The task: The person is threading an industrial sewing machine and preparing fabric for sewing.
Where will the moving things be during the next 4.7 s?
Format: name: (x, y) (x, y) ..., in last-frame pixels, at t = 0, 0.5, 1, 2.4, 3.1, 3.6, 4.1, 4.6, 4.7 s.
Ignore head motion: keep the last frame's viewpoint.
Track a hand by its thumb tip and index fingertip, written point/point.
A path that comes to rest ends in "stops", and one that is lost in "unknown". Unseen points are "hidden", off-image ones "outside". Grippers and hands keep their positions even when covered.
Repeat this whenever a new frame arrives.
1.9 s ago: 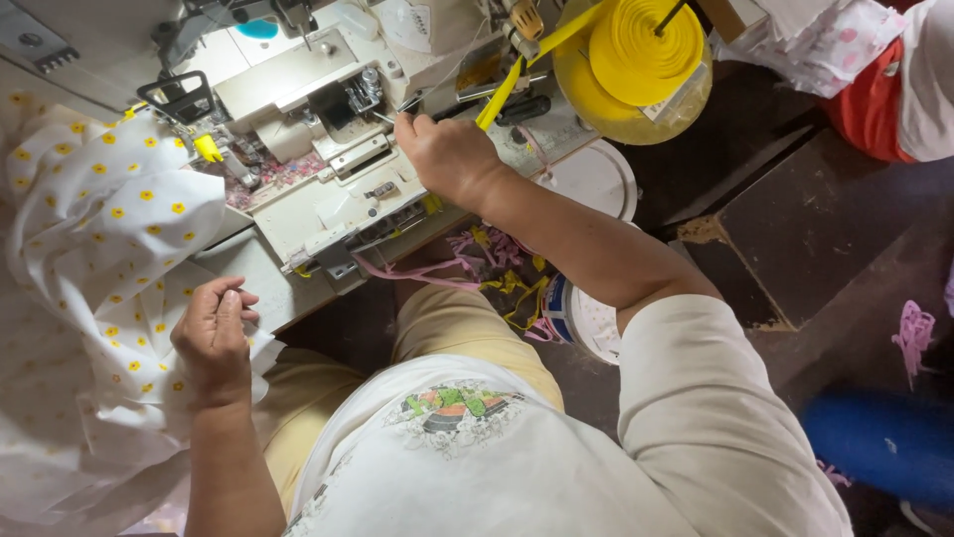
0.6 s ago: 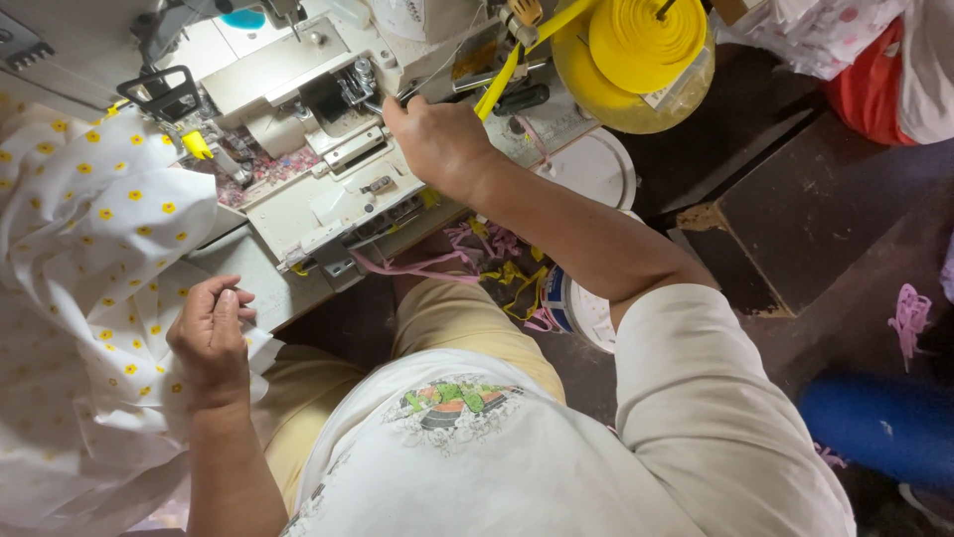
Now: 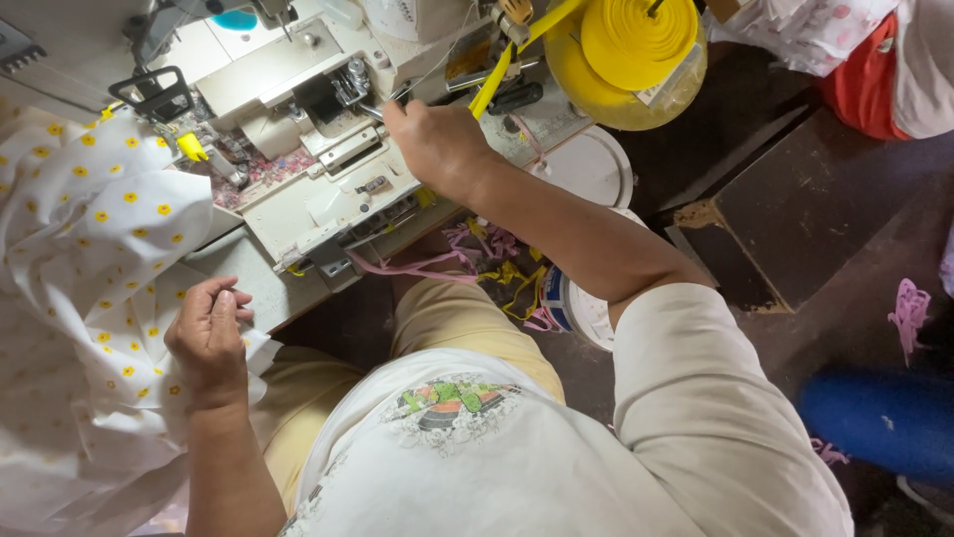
right hand: (422, 124)/(407, 132) (418, 131)/(404, 142) (407, 124)/(392, 126) (424, 136)/(405, 139) (406, 139)/(401, 136) (398, 126)/(392, 111) (424, 137)/(413, 154) (419, 133)/(409, 145) (410, 131)/(409, 142)

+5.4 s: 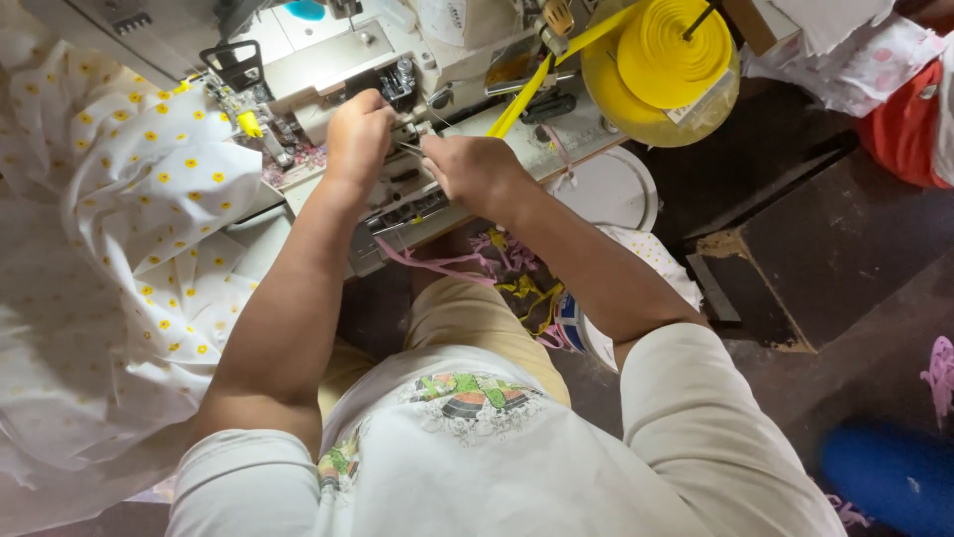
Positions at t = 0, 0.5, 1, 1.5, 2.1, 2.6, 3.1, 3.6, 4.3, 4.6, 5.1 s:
metal tweezers: (416, 149) (415, 113) (416, 105) (412, 106) (407, 96) (415, 105) (415, 110) (411, 103) (408, 102) (408, 98) (416, 111)
left hand: (384, 121)/(384, 127) (495, 324)/(515, 268) (476, 309)/(490, 271) (468, 308)/(488, 279) (455, 310)/(473, 285) (373, 311)/(389, 296) (226, 273)/(237, 251) (234, 273)/(246, 252) stops
right hand: (427, 162)/(440, 163) (445, 128)/(440, 135) (445, 125)/(434, 129) (448, 123)/(437, 132) (432, 111)/(425, 124) (437, 124)/(427, 133) (430, 126)/(424, 134) (438, 119)/(425, 135) (433, 113)/(424, 130) (435, 113)/(424, 129) (444, 121)/(434, 130)

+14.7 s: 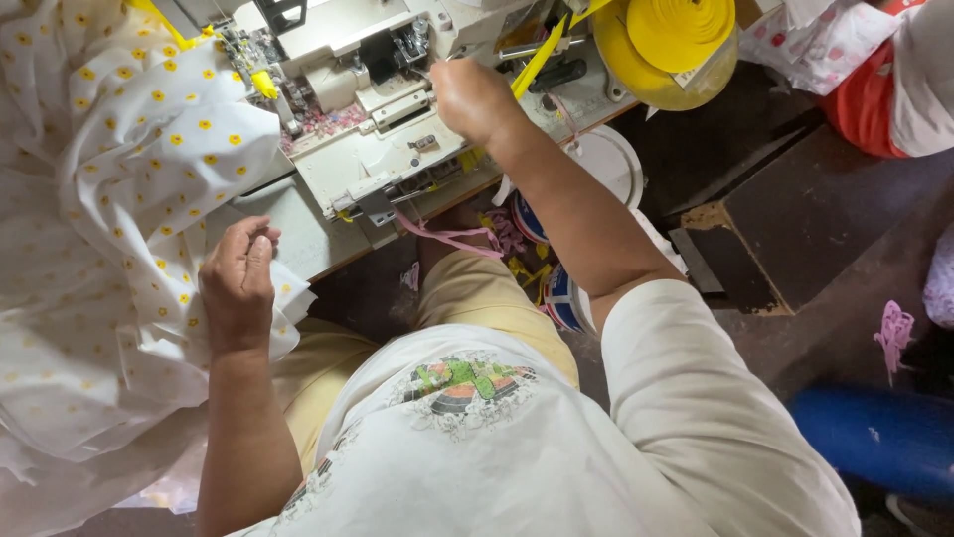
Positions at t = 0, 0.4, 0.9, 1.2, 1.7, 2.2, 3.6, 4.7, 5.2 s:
left hand: (260, 244)/(268, 223) (262, 245)/(270, 224) (260, 248)/(268, 226) (259, 248)/(269, 225) (260, 245)/(270, 223) (258, 246)/(269, 224) (259, 248)/(268, 226) (260, 248)/(269, 226) (299, 218)/(311, 201)
right hand: (449, 88)/(442, 107) (441, 81)/(439, 100) (434, 81)/(427, 104) (431, 71)/(435, 93) (440, 84)/(437, 107) (427, 72)/(433, 98) (445, 82)/(445, 106) (437, 94)/(445, 104) (454, 90)/(437, 98)

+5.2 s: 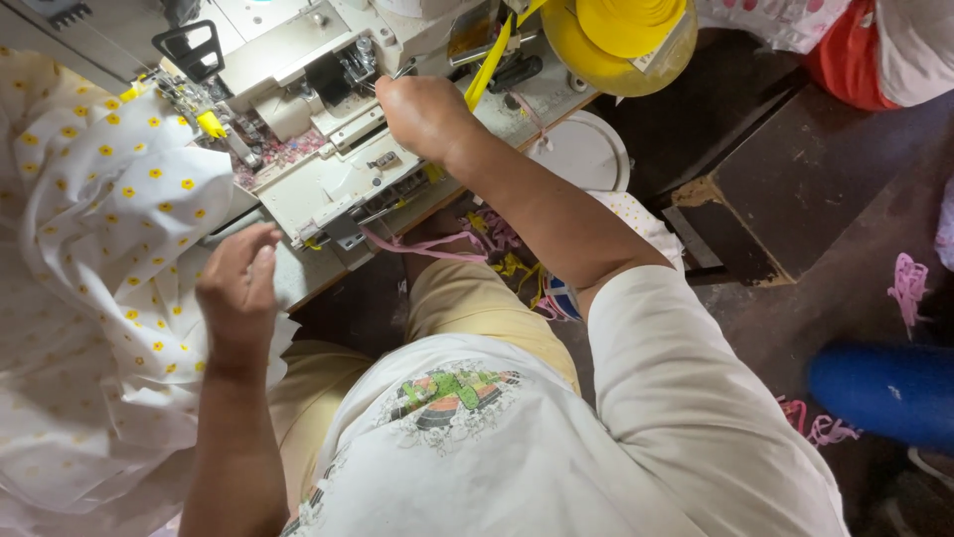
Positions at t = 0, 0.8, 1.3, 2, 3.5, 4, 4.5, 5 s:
metal tweezers: (371, 84) (372, 89) (365, 105) (370, 93) (369, 98) stops
left hand: (262, 251)/(273, 232) (344, 131)/(346, 107) (337, 126)/(337, 102) (338, 108)/(337, 115) (345, 118)/(344, 108) (345, 132)/(347, 119) (342, 130)/(339, 112) (341, 130)/(338, 106)
right hand: (410, 99)/(394, 109) (405, 101)/(395, 107) (400, 115)/(391, 120) (404, 104)/(394, 114) (401, 117)/(390, 119) (393, 115)/(386, 119) (392, 117)/(386, 121) (401, 122)/(389, 123)

